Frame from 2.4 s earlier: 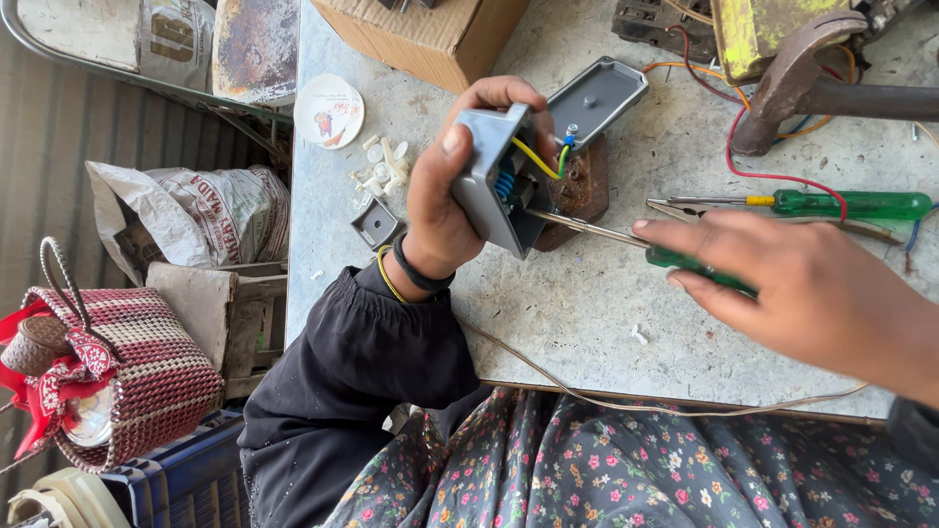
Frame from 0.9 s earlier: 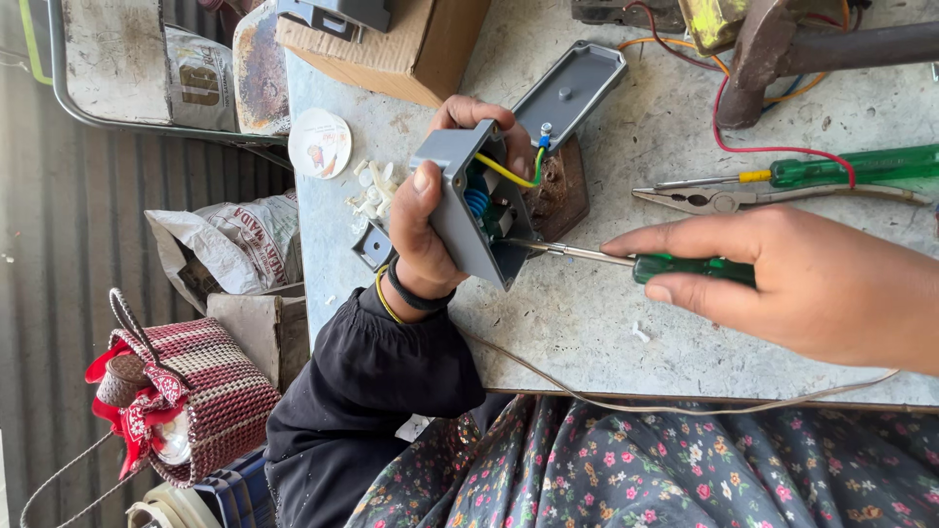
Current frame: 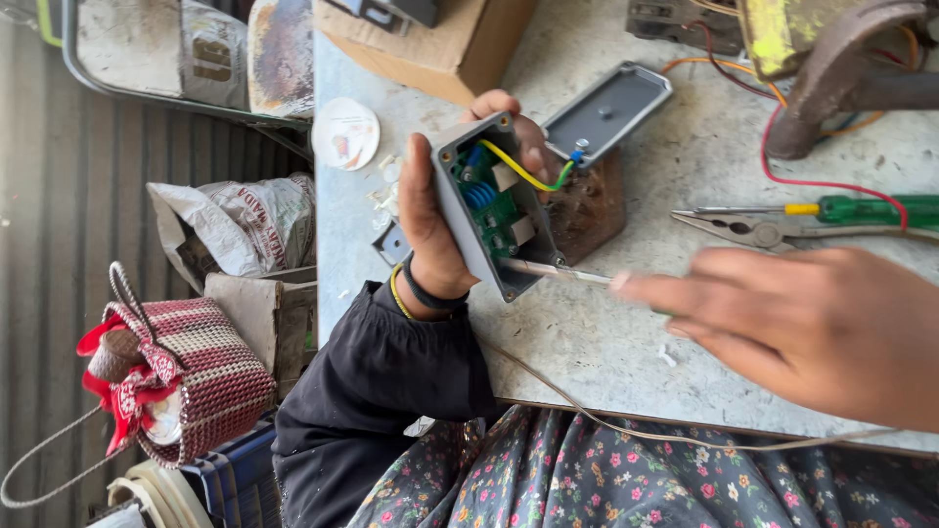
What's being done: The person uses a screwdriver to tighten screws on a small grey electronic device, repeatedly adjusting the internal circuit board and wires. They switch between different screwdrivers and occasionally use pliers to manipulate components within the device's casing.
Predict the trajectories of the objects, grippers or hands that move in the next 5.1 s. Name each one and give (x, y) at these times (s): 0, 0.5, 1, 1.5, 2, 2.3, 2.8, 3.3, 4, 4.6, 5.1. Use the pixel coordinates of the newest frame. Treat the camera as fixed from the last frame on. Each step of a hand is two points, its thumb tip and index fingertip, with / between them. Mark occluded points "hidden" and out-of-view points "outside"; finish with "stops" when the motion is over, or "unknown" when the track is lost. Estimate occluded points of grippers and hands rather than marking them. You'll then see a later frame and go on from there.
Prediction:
grey device casing with circuit board: (494, 202) (503, 220) (504, 220) (513, 222) (524, 223) (527, 229) (526, 210) (521, 205) (527, 206) (525, 203) (521, 199)
grey lid with yellow-green wire: (606, 113) (598, 117) (602, 118) (610, 115) (632, 119) (638, 122) (631, 120) stops
large green-handled screwdriver: (638, 289) (673, 261) (664, 258) (693, 239) (695, 243) (708, 246) (704, 226) (700, 232) (705, 237) (716, 235) (698, 239)
left hand: (405, 140)/(507, 123) (423, 168)/(527, 146) (438, 182)/(531, 148) (474, 209)/(532, 140) (480, 232)/(533, 155) (493, 248)/(541, 155) (498, 219)/(526, 132) (485, 213)/(512, 121) (507, 225)/(517, 123) stops
right hand: (693, 339)/(623, 278) (693, 301)/(642, 226) (680, 297)/(639, 227) (736, 278)/(685, 218) (727, 270)/(712, 217) (730, 278)/(740, 218) (722, 266)/(736, 206) (720, 275)/(732, 214) (733, 283)/(727, 202) (739, 284)/(744, 214) (743, 287)/(718, 223)

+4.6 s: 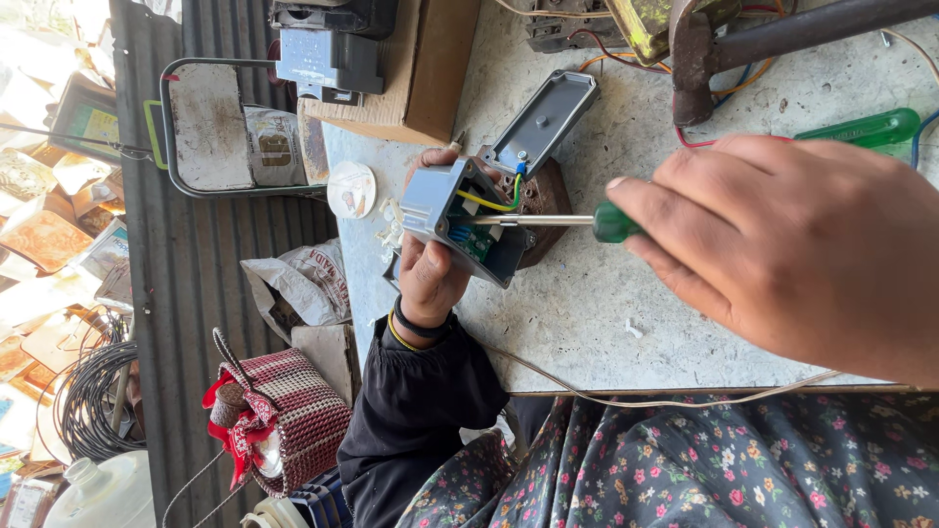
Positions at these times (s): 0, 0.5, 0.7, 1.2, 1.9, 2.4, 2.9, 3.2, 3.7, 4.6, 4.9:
grey device casing with circuit board: (464, 223) (459, 220) (462, 225) (458, 227) (451, 210) (475, 200) (426, 176) (409, 175) (438, 186) (426, 188) (421, 189)
grey lid with yellow-green wire: (543, 122) (539, 123) (540, 124) (538, 124) (522, 126) (557, 118) (585, 80) (561, 116) (574, 123) (559, 105) (559, 105)
large green-handled screwdriver: (610, 221) (601, 226) (625, 233) (617, 236) (642, 209) (600, 222) (606, 197) (563, 227) (633, 139) (666, 267) (591, 265)
left hand: (435, 254)/(448, 150) (432, 254)/(444, 151) (438, 264)/(449, 156) (437, 267)/(446, 158) (433, 253)/(417, 154) (482, 252)/(442, 153) (378, 199)/(392, 121) (346, 179)/(391, 131) (366, 179)/(428, 124) (352, 179)/(416, 116) (349, 182)/(424, 126)
right hand: (651, 263)/(626, 197) (658, 265)/(605, 211) (638, 281)/(623, 200) (636, 270)/(627, 209) (623, 243)/(626, 184) (570, 257)/(558, 230) (651, 215)/(618, 163) (627, 231)/(599, 176) (648, 120)/(682, 68) (714, 258)/(667, 188) (670, 269)/(636, 213)

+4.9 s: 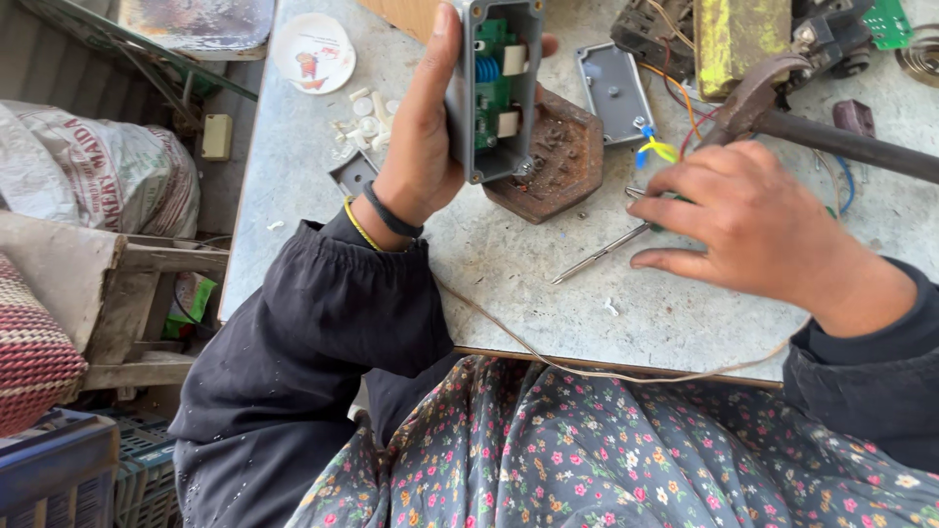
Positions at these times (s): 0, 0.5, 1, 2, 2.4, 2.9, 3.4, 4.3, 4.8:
grey device casing with circuit board: (496, 88) (548, 119) (591, 164) (597, 219) (600, 209) (584, 225) (577, 227) (586, 229) (569, 226)
large green-handled screwdriver: (646, 227) (854, 171) stops
left hand: (436, 24)/(529, 28) (553, 135)/(562, 51) (572, 160)/(601, 90) (553, 222)/(618, 151) (577, 217)/(607, 135) (578, 235)/(592, 165) (575, 229)/(588, 165) (575, 219)/(590, 162) (583, 238)/(568, 146)
right hand: (646, 265)/(643, 210) (614, 218)/(621, 166) (602, 209)/(632, 132) (631, 260)/(653, 225) (634, 232)/(633, 204) (620, 246)/(626, 241) (614, 249)/(621, 236) (619, 227)/(632, 202) (615, 234)/(617, 202)

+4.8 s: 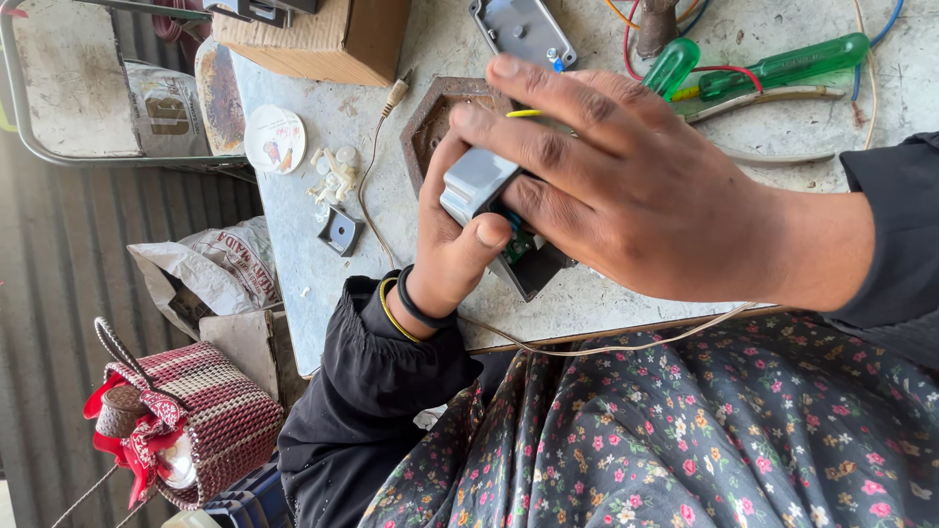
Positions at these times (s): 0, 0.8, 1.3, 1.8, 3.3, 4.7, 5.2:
grey device casing with circuit board: (502, 213) (480, 203) (402, 171) (381, 150) (570, 191) (524, 158) (514, 165)
large green-handled screwdriver: (668, 70) (668, 70) (583, 186) (591, 151) (642, 192) (669, 187) (717, 195)
left hand: (490, 235)/(490, 118) (475, 234)/(480, 133) (294, 151)/(378, 99) (275, 138)/(345, 82) (581, 218)/(529, 70) (507, 128)/(505, 119) (458, 165)/(470, 158)
right hand: (526, 217)/(512, 182) (514, 220)/(478, 181) (615, 197)/(590, 178) (608, 166)/(558, 144) (639, 144)/(598, 67) (685, 219)/(638, 164) (737, 209)/(689, 170)

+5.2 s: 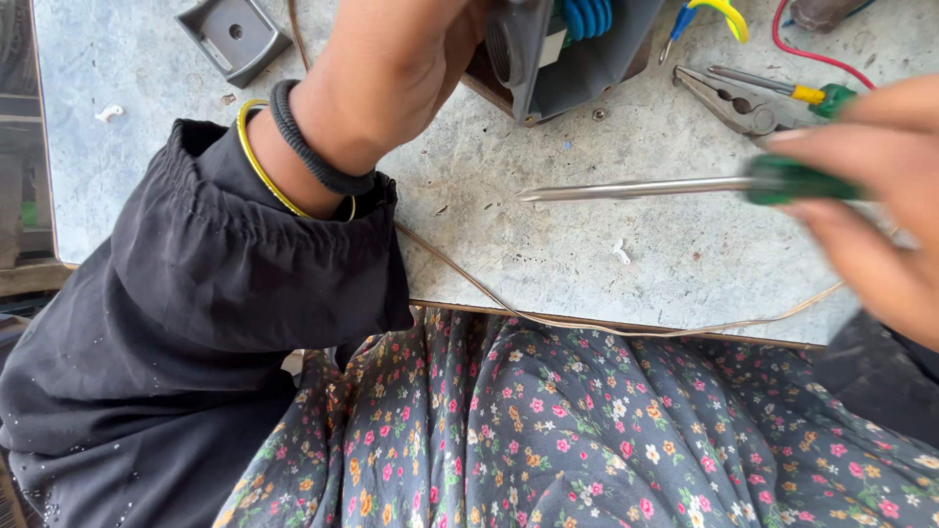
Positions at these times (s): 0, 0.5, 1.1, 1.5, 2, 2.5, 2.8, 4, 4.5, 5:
grey device casing with circuit board: (572, 44) (535, 11) outside outside (605, 10) (576, 19) outside outside outside outside
large green-handled screwdriver: (767, 180) (790, 79) (720, 118) (665, 124) (678, 178) (678, 160) (668, 163) (637, 149) (628, 154) (598, 176)
left hand: (492, 0)/outside outside outside outside outside outside outside outside outside outside
right hand: (781, 202)/(771, 144) (752, 152)/(764, 81) (734, 158)/(741, 65) (711, 180)/(674, 90) (703, 227)/(675, 132) (714, 203)/(708, 101) (715, 199)/(659, 127) (683, 195)/(632, 109) (671, 198)/(623, 112) (653, 215)/(587, 161)

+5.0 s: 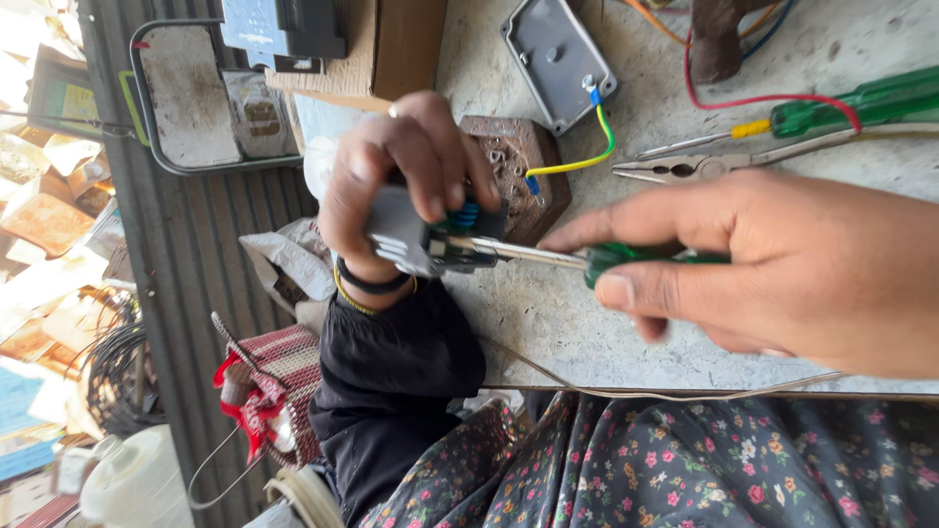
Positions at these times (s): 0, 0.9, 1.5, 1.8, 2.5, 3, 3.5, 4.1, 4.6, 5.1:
grey device casing with circuit board: (433, 232) (432, 252) (431, 258) (427, 278) (414, 298) (421, 318) (421, 314) (410, 317) (429, 264) (422, 241)
large green-handled screwdriver: (602, 265) (642, 268) (606, 307) (547, 309) (593, 345) (586, 383) (605, 373) (593, 351) (733, 217) (728, 72)
left hand: (355, 162)/(427, 216) (381, 171)/(493, 239) (330, 172)/(468, 236) (367, 202)/(472, 264) (309, 259)/(459, 298) (353, 291)/(484, 311) (363, 296)/(479, 307) (315, 291)/(463, 312) (279, 232)/(448, 215) (306, 162)/(410, 207)
right hand: (633, 298)/(583, 259) (690, 322)/(571, 268) (614, 345)/(561, 287) (628, 384)/(560, 303) (620, 384)/(583, 317) (613, 430)/(562, 351) (618, 486)/(569, 364) (594, 461)/(545, 345) (731, 256)/(661, 185) (773, 107)/(761, 80)

